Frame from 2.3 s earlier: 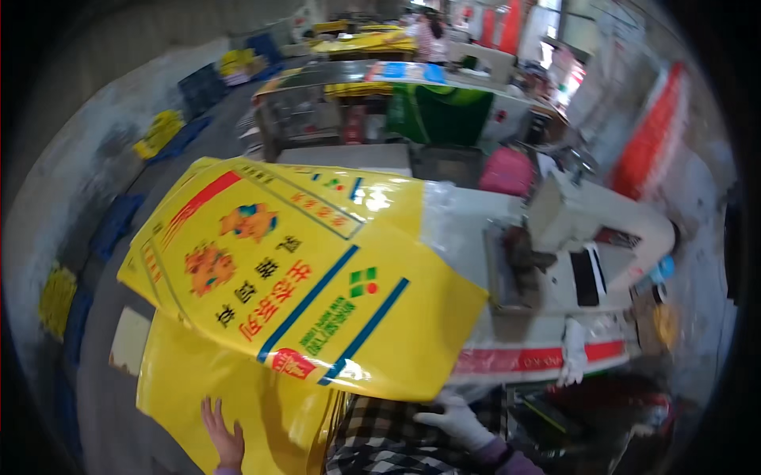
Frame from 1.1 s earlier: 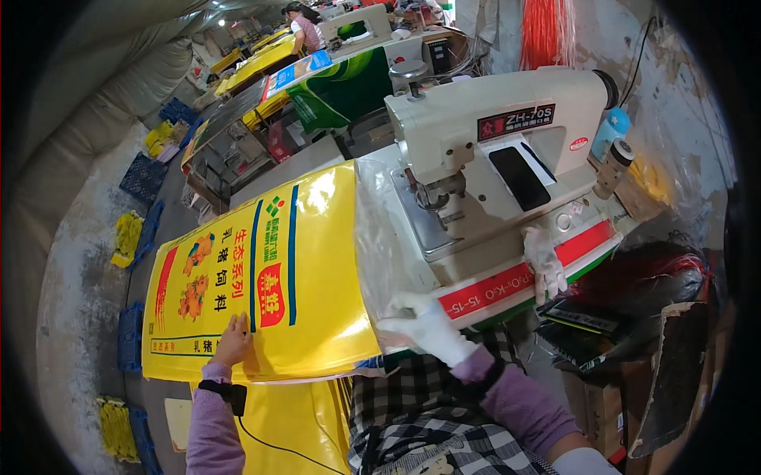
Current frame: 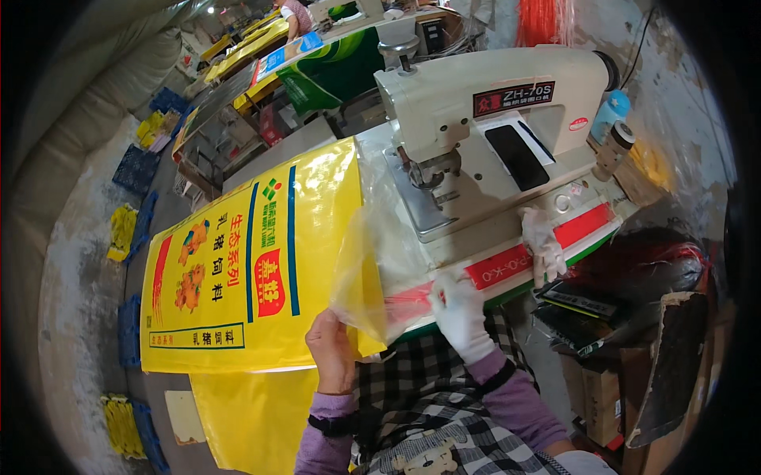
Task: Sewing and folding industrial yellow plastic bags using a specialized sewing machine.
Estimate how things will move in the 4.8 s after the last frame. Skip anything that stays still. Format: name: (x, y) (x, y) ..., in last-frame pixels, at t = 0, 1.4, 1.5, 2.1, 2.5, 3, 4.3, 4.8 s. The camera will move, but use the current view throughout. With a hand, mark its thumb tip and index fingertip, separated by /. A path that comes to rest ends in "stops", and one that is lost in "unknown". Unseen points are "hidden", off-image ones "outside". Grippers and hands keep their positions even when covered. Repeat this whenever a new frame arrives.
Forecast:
yellow printed plastic feed bag: (256, 271) (254, 309) (253, 315) (240, 328) (249, 329) (224, 332) (329, 192) (317, 281)
left hand: (329, 311)/(343, 310) (286, 446)/(285, 447) (276, 469)/(280, 456) (264, 472)/(264, 472) outside (165, 220)/(169, 210) (276, 224)/(276, 222) (407, 399)/(415, 394)
right hand: (423, 301)/(433, 293) (336, 370)/(340, 363) (351, 301)/(358, 293) (400, 268)/(390, 253) (398, 241)/(393, 230) (372, 366)/(364, 347) (439, 254)/(434, 237) (427, 303)/(422, 281)

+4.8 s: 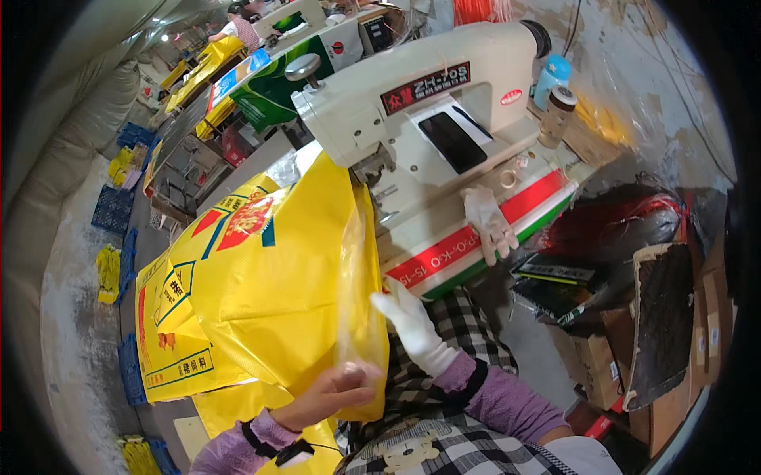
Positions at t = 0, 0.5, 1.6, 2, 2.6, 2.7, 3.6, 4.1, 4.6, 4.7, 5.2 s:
yellow printed plastic feed bag: (274, 291) (285, 292) (284, 263) (289, 264) (276, 294) (278, 288) (261, 240) (174, 233) (217, 280) (225, 284) (271, 292)
left hand: (370, 389)/(378, 384) (404, 410)/(397, 393) (395, 385)/(391, 387) (334, 329)/(353, 301) (422, 411)/(418, 393) (427, 405)/(429, 392) (145, 264)/(136, 234) (80, 195)/(77, 185) (309, 341)/(311, 299) (433, 301)/(440, 258) (368, 231)/(363, 206)
right hand: (376, 297)/(373, 277) (440, 376)/(430, 341) (381, 244)/(377, 219) (412, 354)/(403, 324) (403, 314)/(414, 287) (400, 280)/(411, 242) (394, 268)/(391, 250) (392, 312)/(389, 289) (390, 392)/(389, 379) (394, 392)/(401, 380) (408, 390)/(410, 385)

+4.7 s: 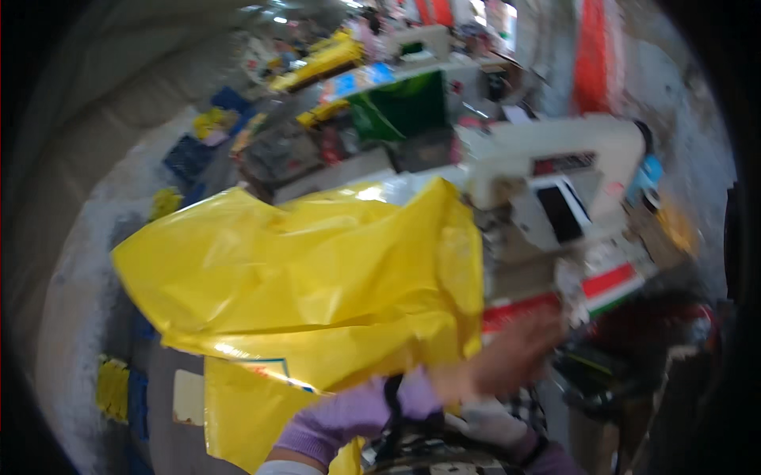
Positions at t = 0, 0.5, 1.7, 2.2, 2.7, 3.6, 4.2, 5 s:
yellow printed plastic feed bag: (315, 273) (361, 296) (313, 254) (264, 347) (274, 451) (305, 435) (293, 438) (298, 432)
left hand: (517, 344)/(531, 310) (458, 270)/(459, 247) (235, 333)/(238, 317) outside outside outside outside outside
right hand: (443, 420)/(451, 410) (462, 419)/(461, 416) (395, 319)/(403, 328) (357, 291)/(347, 263) (353, 389)/(331, 381) (374, 367)/(367, 353) (308, 462)/(297, 461) (375, 396)/(370, 384)

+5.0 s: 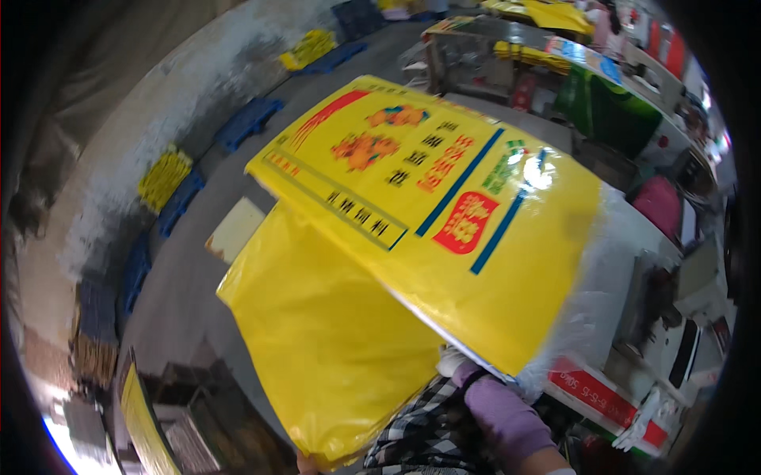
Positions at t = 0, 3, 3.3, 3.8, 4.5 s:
yellow printed plastic feed bag: (327, 338) (275, 329) stops
yellow printed plastic feed bag: (440, 196) (391, 227) (392, 228) (348, 231) (499, 305)
left hand: (300, 449)/(294, 440) (310, 375)/(311, 375) (303, 373)/(301, 375) (289, 171)/(298, 158) (620, 268)/(626, 276)
right hand: (428, 360)/(432, 345) (584, 294)/(585, 280) (574, 283)/(577, 274) (444, 370)/(435, 350) outside/(556, 473)

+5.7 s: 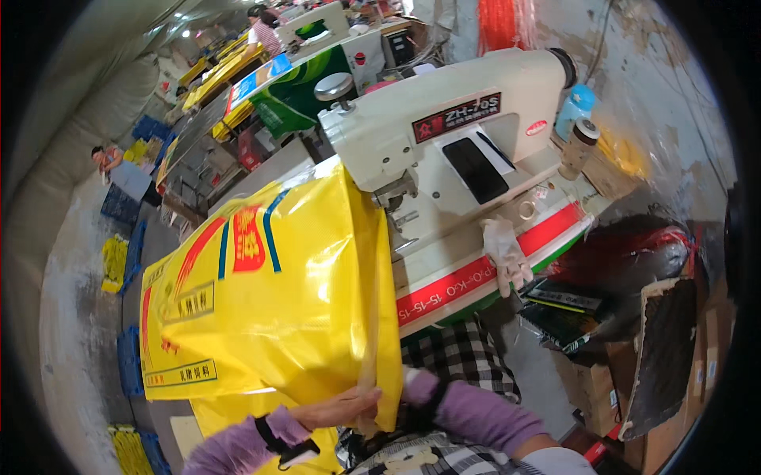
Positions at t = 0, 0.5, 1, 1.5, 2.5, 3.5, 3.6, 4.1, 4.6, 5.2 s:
yellow printed plastic feed bag: (291, 285) (294, 299) (299, 296) (296, 288) (298, 309) (264, 308) (266, 307) (289, 301) (286, 294) (286, 293)
left hand: (387, 405)/(389, 406) (422, 385)/(421, 379) (406, 412)/(389, 391) (440, 421)/(433, 422) (417, 432)/(416, 401) (346, 450)/(349, 443) (372, 453)/(367, 445) (368, 235)/(366, 221) (389, 239)/(375, 220) (385, 227)/(377, 220)
right hand: (368, 339)/(357, 338) (419, 402)/(413, 374) (427, 411)/(429, 364) (391, 260)/(391, 226) (406, 330)/(421, 296) (368, 301)/(374, 287) (363, 331)/(369, 311) (417, 419)/(408, 409) (413, 433)/(417, 418) (408, 433)/(417, 418)

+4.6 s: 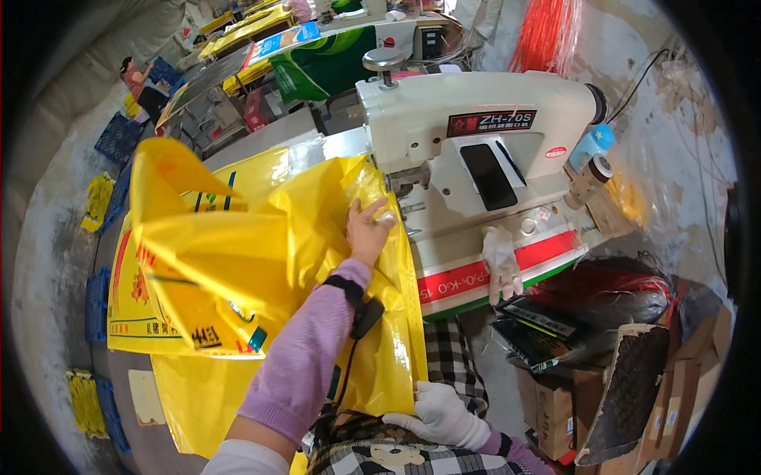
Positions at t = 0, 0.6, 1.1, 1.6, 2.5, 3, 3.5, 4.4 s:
yellow printed plastic feed bag: (279, 255) (268, 267) (258, 262) (259, 278) (227, 224) (181, 337) (203, 437) (211, 401)
left hand: (392, 222)/(381, 199) (389, 208)/(383, 200) (386, 186)/(382, 183) (328, 278)/(323, 263) (77, 240)/(85, 238) (189, 456)/(195, 444) outside (262, 422)/(251, 417)
right hand: (388, 422)/(392, 407) (385, 422)/(395, 407) (397, 407)/(411, 402) (407, 390)/(415, 381) (388, 308)/(394, 310) (305, 317)/(286, 297) (288, 374)/(268, 365) (317, 367)/(310, 353)

